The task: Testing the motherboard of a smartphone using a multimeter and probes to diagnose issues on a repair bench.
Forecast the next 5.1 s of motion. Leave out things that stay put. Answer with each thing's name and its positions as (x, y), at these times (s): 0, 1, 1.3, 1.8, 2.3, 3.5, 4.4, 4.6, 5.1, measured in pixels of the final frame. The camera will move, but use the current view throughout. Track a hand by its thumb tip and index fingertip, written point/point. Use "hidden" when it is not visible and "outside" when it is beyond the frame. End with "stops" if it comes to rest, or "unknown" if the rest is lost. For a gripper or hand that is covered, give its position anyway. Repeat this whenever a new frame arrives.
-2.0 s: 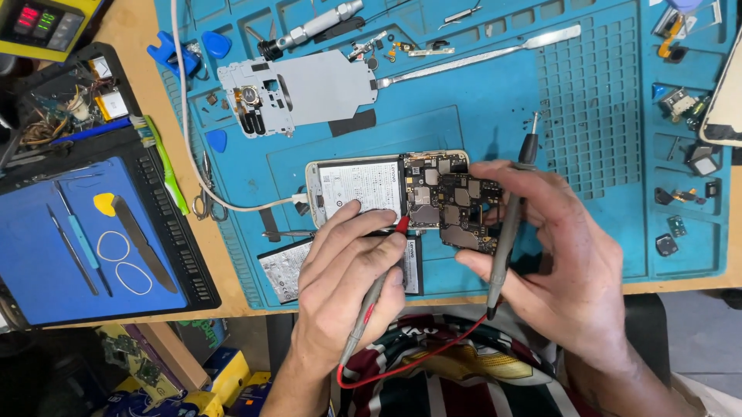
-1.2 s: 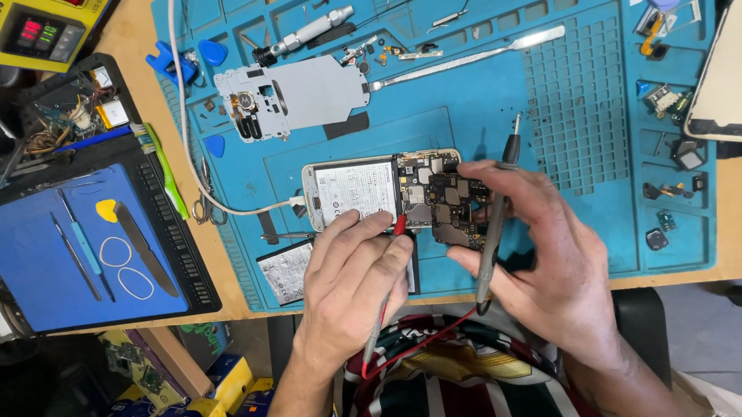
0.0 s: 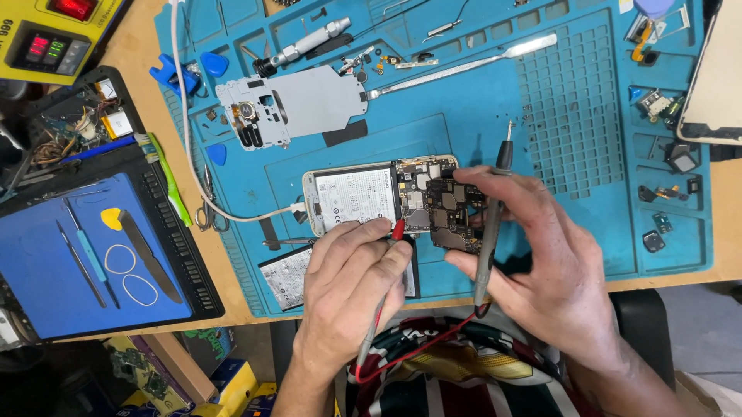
black smartphone motherboard: (457, 214) (459, 214) (458, 214) (458, 211) (458, 209) (418, 204) (429, 222) (431, 223) (422, 217)
red and gray multimeter probe: (383, 290) (383, 233) (387, 218) (379, 214) (379, 215) (357, 233) (374, 226) (400, 222) (372, 215)
black and gray multimeter probe: (492, 220) (495, 219) (494, 219) (493, 218) (494, 216) (447, 222) (455, 238) (460, 239) (458, 229)
left hand: (403, 249)/(402, 254) (415, 221)/(410, 209) (415, 196)/(410, 185) (379, 194)/(401, 194) (369, 192)/(402, 199) (365, 239)/(369, 218) (380, 231)/(385, 211) (403, 245)/(410, 201) (374, 213)/(381, 197)
right hand: (445, 257)/(476, 179) (447, 260)/(477, 179) (447, 259)/(478, 178) (445, 256)/(469, 177) (444, 254)/(481, 176) (411, 252)/(460, 175) (413, 261)/(458, 200) (410, 252)/(458, 199) (408, 260)/(458, 191)

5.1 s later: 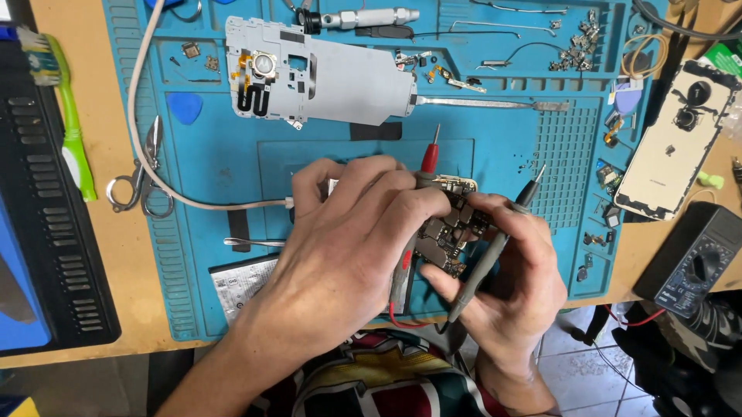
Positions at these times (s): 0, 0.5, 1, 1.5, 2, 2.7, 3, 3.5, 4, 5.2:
black smartphone motherboard: (450, 233) (454, 227) (446, 224) (450, 222) (448, 222) stops
red and gray multimeter probe: (413, 224) (392, 244) (396, 252) (396, 269) (397, 269) (397, 267) (403, 268) (403, 265) (402, 262) (401, 255)
black and gray multimeter probe: (492, 250) (497, 246) (491, 240) (492, 240) (490, 242) (484, 242) (486, 240) stops
left hand: (408, 222)/(437, 207) (382, 230)/(405, 237) (381, 237)/(409, 244) (403, 252)/(410, 269) (399, 256)/(407, 273) (398, 245)/(408, 265) (415, 268)/(413, 266) (408, 252)/(412, 255) (415, 259)/(414, 261) (401, 240)/(410, 255)
right hand: (425, 276)/(496, 212) (436, 281)/(509, 208) (440, 277)/(503, 203) (437, 277)/(494, 202) (436, 278)/(494, 206) (434, 276)/(484, 209) (438, 273)/(485, 208) (433, 276)/(487, 206) (434, 274)/(485, 205) (428, 274)/(485, 199)

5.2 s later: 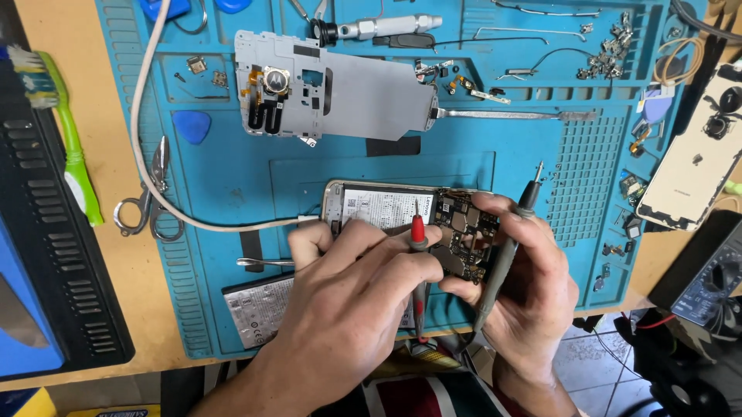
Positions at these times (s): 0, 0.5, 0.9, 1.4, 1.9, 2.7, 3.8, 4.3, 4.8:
black smartphone motherboard: (465, 237) (462, 239) (462, 241) (448, 243) (458, 243) (451, 246) stops
red and gray multimeter probe: (419, 273) (400, 278) (384, 292) (390, 287) stops
black and gray multimeter probe: (506, 256) (504, 259) (500, 259) (478, 256) (480, 254) (472, 255) stops
left hand: (421, 264)/(431, 281) (418, 301)/(414, 284) (427, 204)/(424, 206) (471, 212)/(457, 203) (479, 200)/(465, 203) (466, 213)/(460, 194) (464, 197)/(457, 201) (470, 202)/(459, 201) (484, 209)/(472, 200)
right hand: (447, 294)/(508, 218) (445, 297)/(499, 217) (441, 295)/(496, 218) (431, 288)/(477, 224) (437, 282)/(474, 219) (436, 278)/(473, 223) stops

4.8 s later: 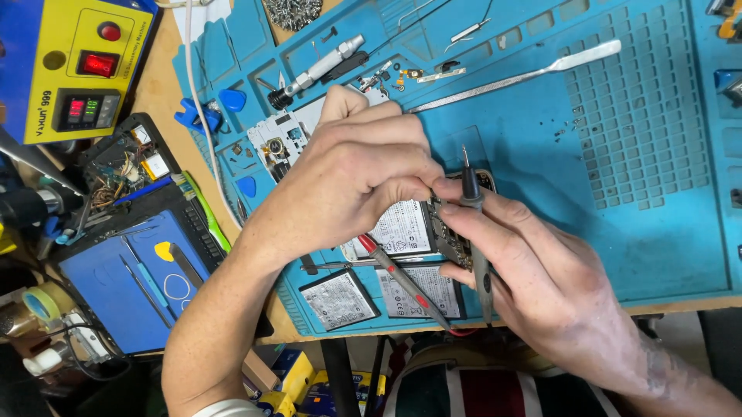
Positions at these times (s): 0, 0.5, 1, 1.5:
black and gray multimeter probe: (478, 241) (476, 242) (485, 242) (506, 248)
left hand: (443, 197)/(447, 186) (411, 175)/(431, 190) (443, 195)/(436, 184) (413, 187)/(426, 186)
right hand: (445, 266)/(455, 211) (444, 269)/(453, 213) (446, 279)/(460, 210) (461, 291)/(477, 216)

